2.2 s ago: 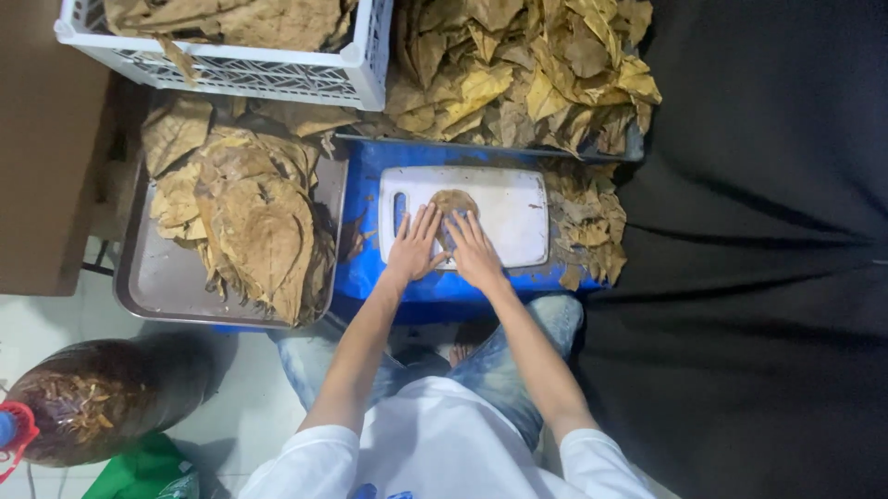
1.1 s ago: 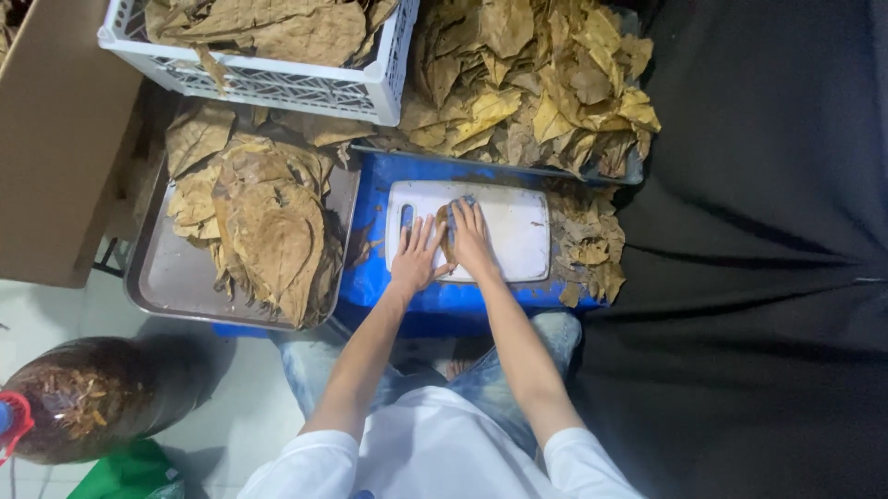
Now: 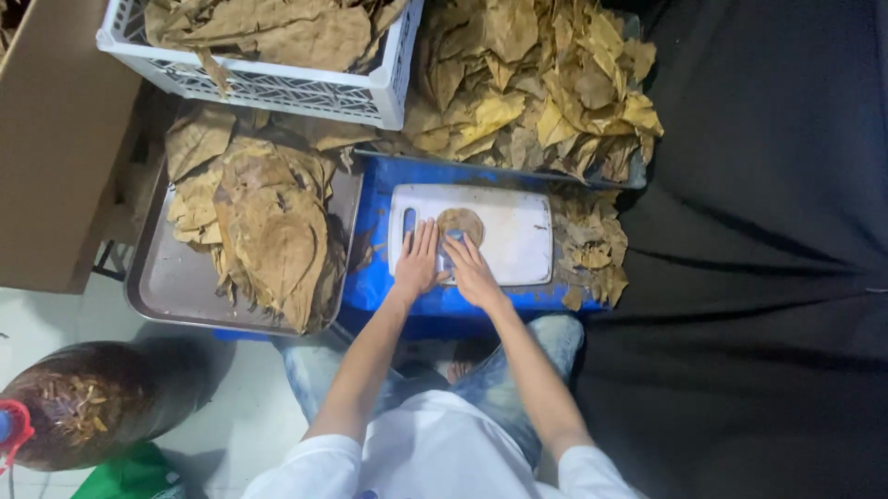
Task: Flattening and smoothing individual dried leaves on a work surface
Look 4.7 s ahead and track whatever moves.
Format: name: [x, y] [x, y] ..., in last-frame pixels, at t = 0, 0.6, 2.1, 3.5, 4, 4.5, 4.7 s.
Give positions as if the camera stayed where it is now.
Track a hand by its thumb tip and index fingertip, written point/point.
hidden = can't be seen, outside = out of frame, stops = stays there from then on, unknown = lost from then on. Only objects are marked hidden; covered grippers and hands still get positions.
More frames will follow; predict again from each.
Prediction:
blue-gray cloth: [454, 248] [458, 252] [465, 249] [463, 248] [479, 213] [465, 231] [467, 213]
right hand: [454, 266]/[441, 243] [455, 269]/[451, 245] [456, 265]/[458, 241] [466, 269]/[456, 243] [477, 236]/[472, 208] [462, 250]/[450, 222] [462, 234]/[457, 204]

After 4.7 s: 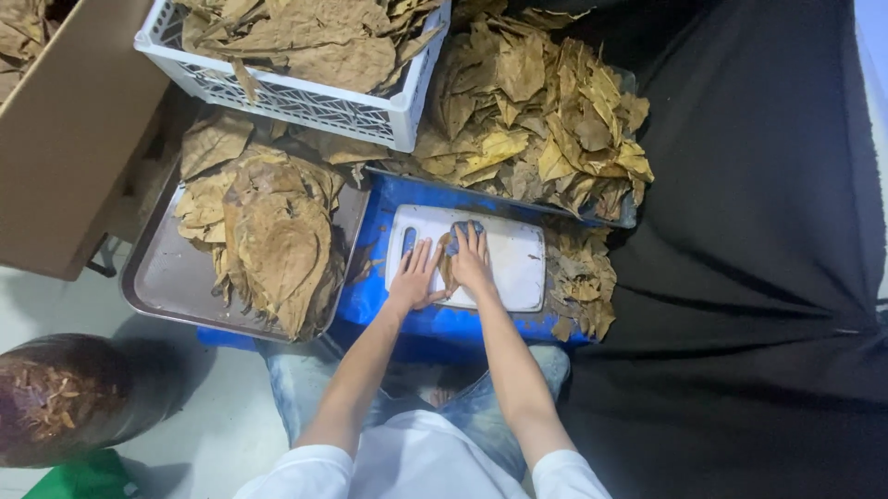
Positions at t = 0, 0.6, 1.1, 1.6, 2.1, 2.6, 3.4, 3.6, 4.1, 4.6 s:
blue-gray cloth: [465, 236] [453, 246] [454, 277] [451, 252] [452, 244] [455, 278] [464, 276] [472, 253] [453, 278] [468, 244]
right hand: [458, 256]/[455, 226] [446, 265]/[444, 234] [449, 296]/[447, 266] [449, 266]/[447, 238] [444, 264]/[442, 234] [453, 296]/[450, 267] [457, 292]/[455, 266] [466, 267]/[466, 242] [448, 291]/[447, 266] [464, 251]/[465, 231]

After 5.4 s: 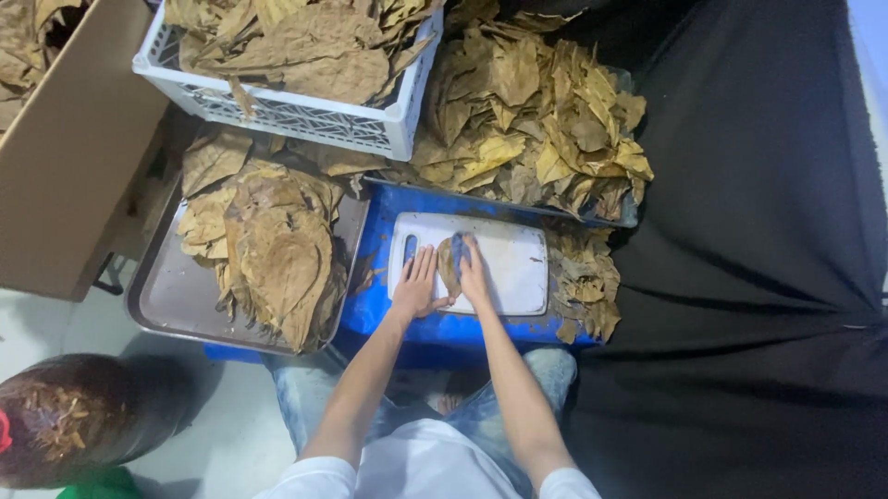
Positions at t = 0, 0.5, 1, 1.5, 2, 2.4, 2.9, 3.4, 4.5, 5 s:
blue-gray cloth: [461, 251] [453, 243] [460, 277] [478, 247] [475, 255] [484, 255] [476, 251] [465, 276] [466, 246] [458, 261]
right hand: [462, 257]/[463, 237] [447, 256]/[446, 232] [455, 292]/[453, 268] [477, 256]/[480, 233] [466, 268]/[471, 242] [483, 262]/[487, 242] [470, 258]/[476, 237] [458, 290]/[455, 266] [459, 256]/[462, 233] [446, 276]/[445, 251]

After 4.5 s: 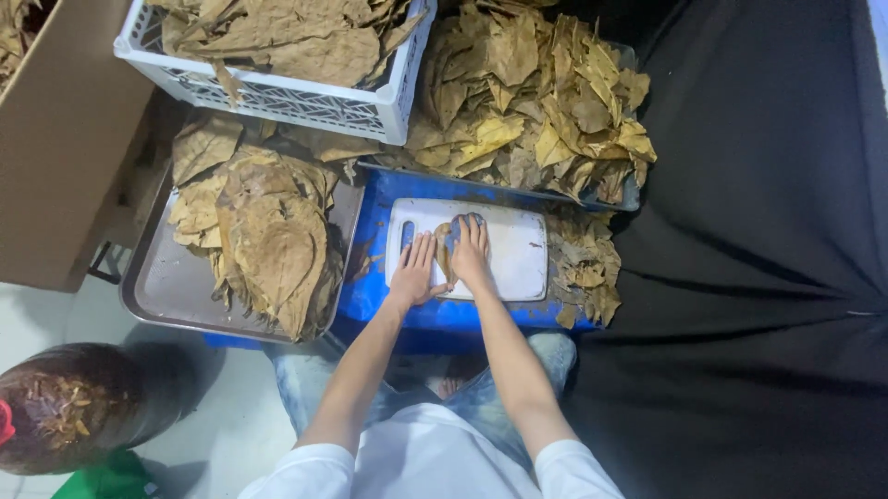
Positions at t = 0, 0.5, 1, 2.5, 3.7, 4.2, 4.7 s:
blue-gray cloth: [463, 231] [456, 247] [460, 252] [450, 250] [473, 234] [461, 266] [460, 241]
right hand: [456, 242]/[459, 218] [443, 262]/[442, 237] [458, 256]/[454, 234] [451, 259]/[444, 239] [458, 246]/[468, 224] [447, 281]/[456, 257] [445, 254]/[453, 229]

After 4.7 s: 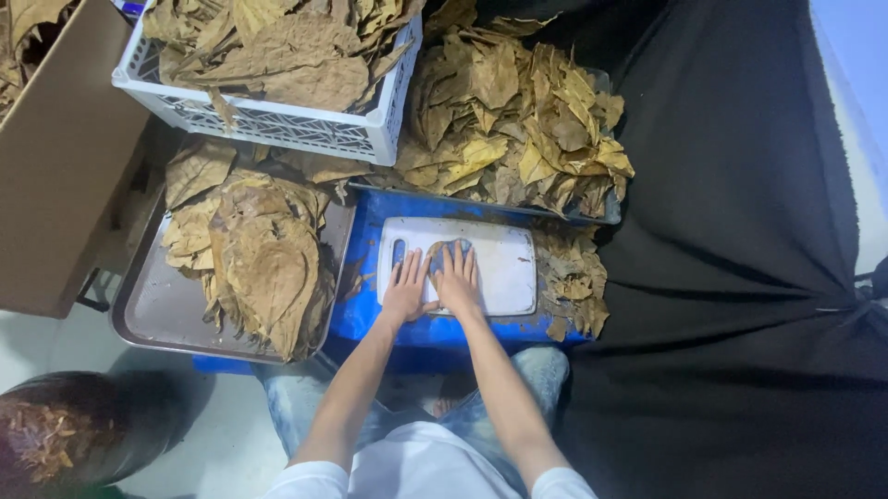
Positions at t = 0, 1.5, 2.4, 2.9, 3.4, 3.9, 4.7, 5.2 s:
blue-gray cloth: [452, 259] [451, 266] [459, 283] [470, 245] [462, 262] [453, 282] [463, 271] [510, 247]
right hand: [438, 272]/[445, 248] [441, 278]/[445, 254] [449, 297]/[450, 275] [457, 259]/[460, 237] [450, 276]/[451, 251] [446, 301]/[441, 277] [457, 289]/[453, 264] [485, 262]/[495, 242]

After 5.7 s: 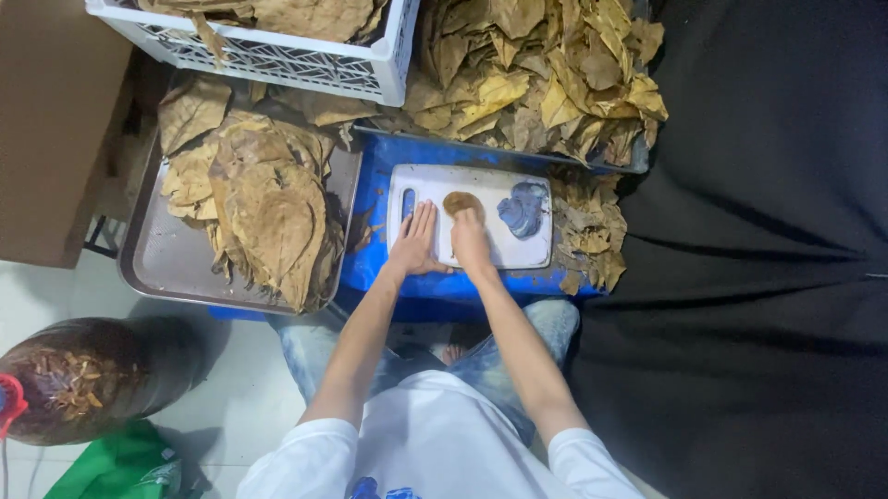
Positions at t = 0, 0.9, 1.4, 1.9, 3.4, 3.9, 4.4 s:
blue-gray cloth: [522, 209] [522, 209] [521, 203] [507, 222] [455, 232] [462, 229] [461, 194]
left hand: [451, 270]/[434, 207] [446, 249]/[443, 213] [453, 250]/[443, 214] stops
right hand: [455, 225]/[457, 220] [448, 251]/[455, 225] [500, 220]/[501, 200] [492, 228]/[495, 205] [452, 243]/[441, 217] [453, 247]/[448, 221] [445, 206]/[445, 181]

